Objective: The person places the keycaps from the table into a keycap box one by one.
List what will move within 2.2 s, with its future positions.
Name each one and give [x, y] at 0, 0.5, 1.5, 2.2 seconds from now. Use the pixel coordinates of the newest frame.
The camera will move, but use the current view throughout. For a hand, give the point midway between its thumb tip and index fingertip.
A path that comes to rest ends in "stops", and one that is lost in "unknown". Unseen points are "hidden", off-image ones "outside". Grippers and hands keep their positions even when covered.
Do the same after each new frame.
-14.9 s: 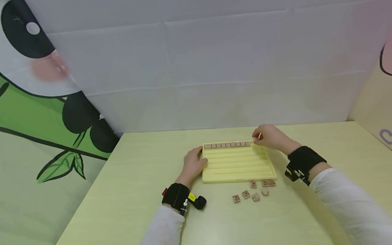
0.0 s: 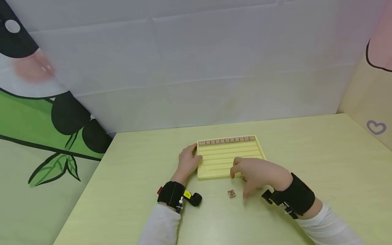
pinkish-beige keycap: [231, 194] [231, 194] [231, 182] [232, 166]

